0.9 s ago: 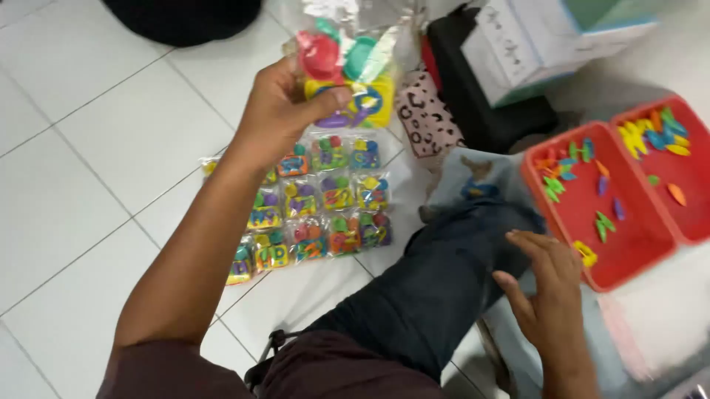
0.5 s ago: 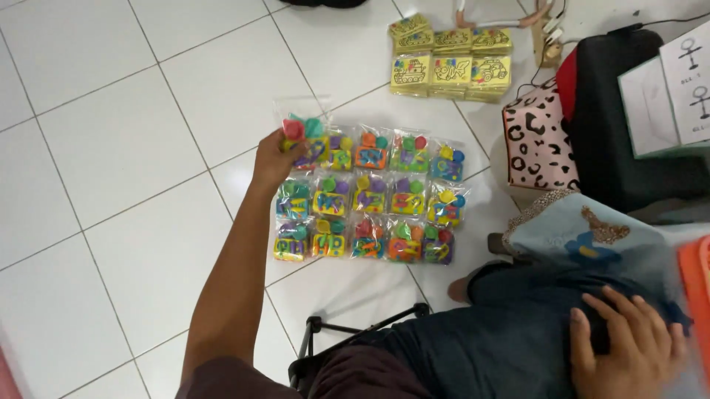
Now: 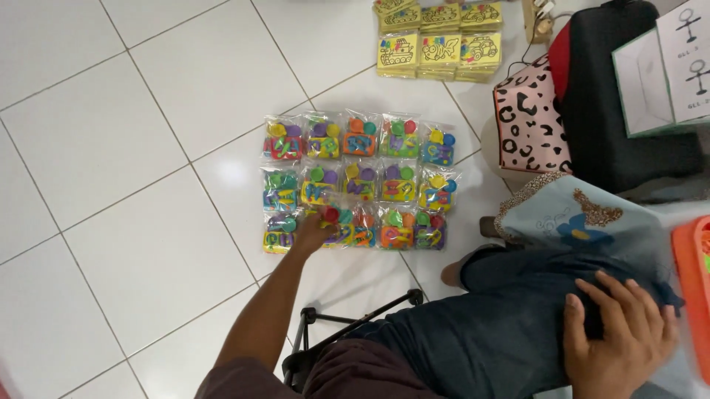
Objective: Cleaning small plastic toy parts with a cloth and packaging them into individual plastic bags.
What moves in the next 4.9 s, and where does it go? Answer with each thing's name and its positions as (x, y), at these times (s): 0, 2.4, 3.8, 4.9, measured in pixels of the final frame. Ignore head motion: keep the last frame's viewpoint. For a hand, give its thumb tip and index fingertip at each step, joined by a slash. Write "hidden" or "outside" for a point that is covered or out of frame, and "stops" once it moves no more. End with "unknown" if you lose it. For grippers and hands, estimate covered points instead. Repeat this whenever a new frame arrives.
left hand: (336, 230)/(330, 218) outside outside outside

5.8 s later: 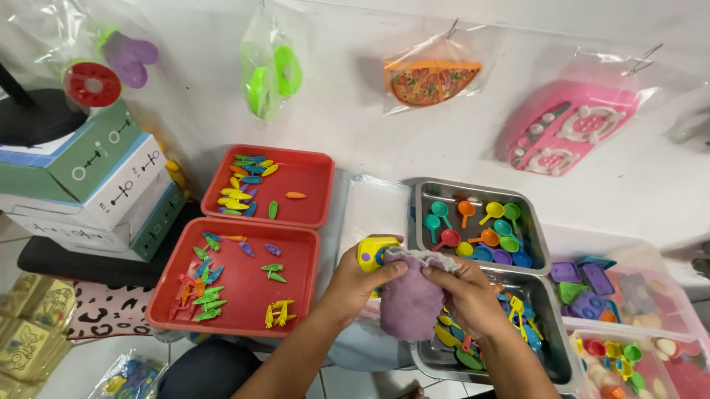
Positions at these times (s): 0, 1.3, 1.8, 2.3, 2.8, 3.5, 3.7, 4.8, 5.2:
yellow toy stove: (377, 257) (366, 247) (368, 247) (380, 302) (376, 302) (367, 285) hidden hidden hidden
purple cloth: (413, 294) (386, 272) (384, 275) (391, 253) (393, 254) (391, 257) (388, 260) (393, 252) (383, 259)
left hand: (401, 271)/(399, 240) (335, 237)/(375, 220) (336, 237)/(380, 227) (361, 249)/(386, 270) (362, 248)/(387, 281) (347, 239)/(387, 256) (343, 238)/(384, 229) (354, 253)/(383, 233) (335, 245)/(375, 221)
right hand: (427, 272)/(419, 271) (388, 303)/(376, 271) (375, 314)/(365, 285) (368, 313)/(376, 255) (367, 313)/(383, 256) (365, 311)/(387, 256) (369, 308)/(387, 254) (372, 312)/(375, 260) (365, 311)/(365, 272)

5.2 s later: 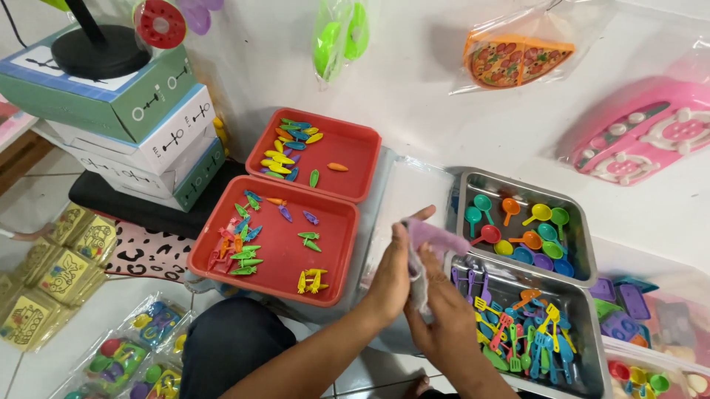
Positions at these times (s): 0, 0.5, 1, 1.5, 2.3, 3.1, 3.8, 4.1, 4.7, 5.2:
yellow toy stove: hidden (417, 262) (407, 250) (398, 239) (410, 242) (418, 231) (457, 277) (434, 253) (442, 244) (440, 242)
purple cloth: (430, 249) (442, 240) (431, 254) (417, 262) (421, 289) (438, 265) (524, 250) (523, 249) (458, 279) (449, 280)
left hand: (391, 229)/(430, 209) (398, 233)/(440, 232) (393, 230)/(434, 219) (370, 218)/(419, 209) (372, 215)/(415, 214) (403, 227)/(434, 217) (447, 250)/(469, 265) (420, 235)/(440, 236) (422, 251)/(442, 239) (419, 241)/(445, 235)
right hand: (406, 301)/(413, 262) (404, 303)/(425, 248) (402, 299)/(415, 256) (413, 298)/(415, 275) (415, 301)/(412, 290) (433, 294)/(434, 268) (530, 246)/(535, 248) (526, 249)/(531, 245) (441, 294)/(439, 264) (442, 299)/(435, 266)

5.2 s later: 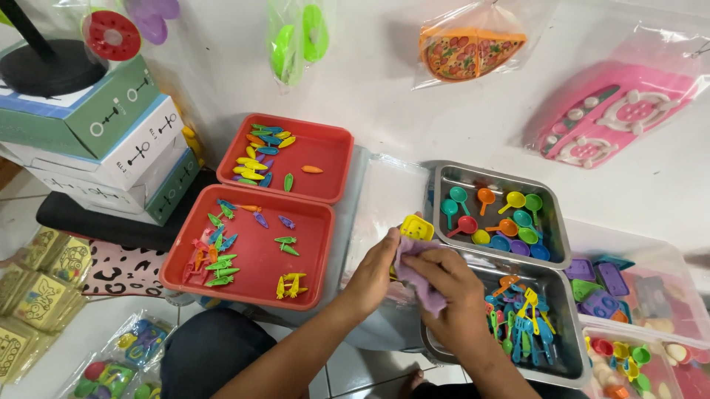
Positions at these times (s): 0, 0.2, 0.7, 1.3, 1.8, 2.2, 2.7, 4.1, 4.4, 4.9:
yellow toy stove: (414, 235) (414, 255) (413, 265) (409, 258) (409, 253) (410, 239) (420, 235) (408, 235) (411, 236) (401, 234)
purple cloth: (424, 272) (449, 256) (441, 262) (438, 271) (444, 266) (420, 286) (427, 280) (421, 283) stops
left hand: (391, 235)/(419, 227) (401, 243)/(423, 226) (406, 245)/(427, 232) (403, 241)/(425, 233) (396, 237)/(423, 229) (393, 236)/(418, 226) (396, 238)/(419, 217) (383, 233)/(410, 208) (388, 238)/(413, 210) (380, 230)/(405, 206)
right hand: (419, 291)/(409, 258) (445, 268)/(445, 239) (437, 274)/(429, 240) (437, 282)/(423, 250) (439, 270)/(435, 244) (416, 289)/(412, 263) (426, 287)/(419, 253) (416, 305)/(398, 271) (414, 296)/(404, 262) (413, 290)/(402, 263)

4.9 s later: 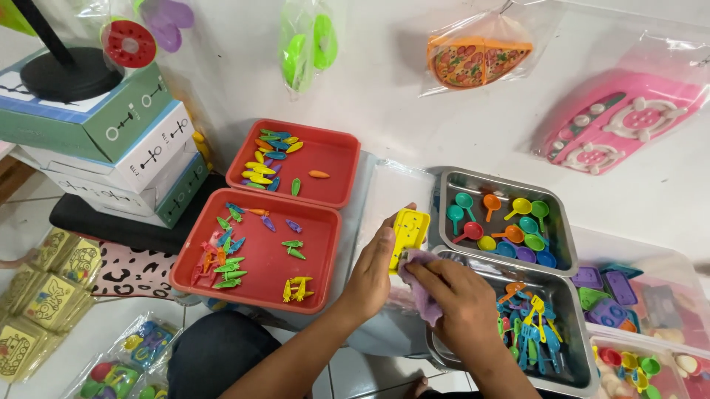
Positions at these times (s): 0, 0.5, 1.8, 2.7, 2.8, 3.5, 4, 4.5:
yellow toy stove: (408, 237) (412, 243) (430, 264) (378, 248) (377, 247) (398, 312) (405, 296) (377, 260)
purple cloth: (423, 284) (425, 276) (465, 258) (391, 293) (392, 291) (421, 258) (445, 263) (402, 275)
left hand: (387, 233)/(412, 209) (392, 232)/(414, 227) (414, 259)/(425, 246) (345, 220)/(393, 210) (347, 221)/(394, 211) (407, 244)/(414, 252) (397, 237)/(419, 231) (359, 220)/(403, 222)
right hand: (419, 294)/(408, 266) (425, 286)/(416, 258) (468, 258)/(464, 238) (378, 314)/(373, 275) (385, 306)/(379, 268) (405, 279)/(403, 248) (434, 260)/(437, 253) (381, 303)/(379, 271)

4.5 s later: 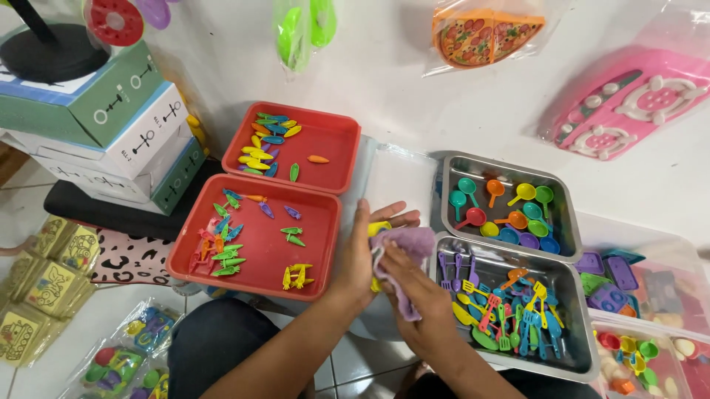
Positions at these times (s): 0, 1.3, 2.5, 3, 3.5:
yellow toy stove: (377, 246) (400, 237) hidden (431, 239) (431, 239)
purple cloth: (404, 262) (437, 258) (409, 246) (405, 254) (408, 249)
left hand: (359, 204)/(405, 207) (397, 211)/(417, 225) (453, 255)/(437, 240) (469, 257)/(443, 242) (447, 252)/(433, 251)
right hand: (382, 290)/(380, 258) (433, 265)/(432, 245) (474, 245)/(473, 220) (441, 272)/(476, 230) (451, 265)/(466, 215)

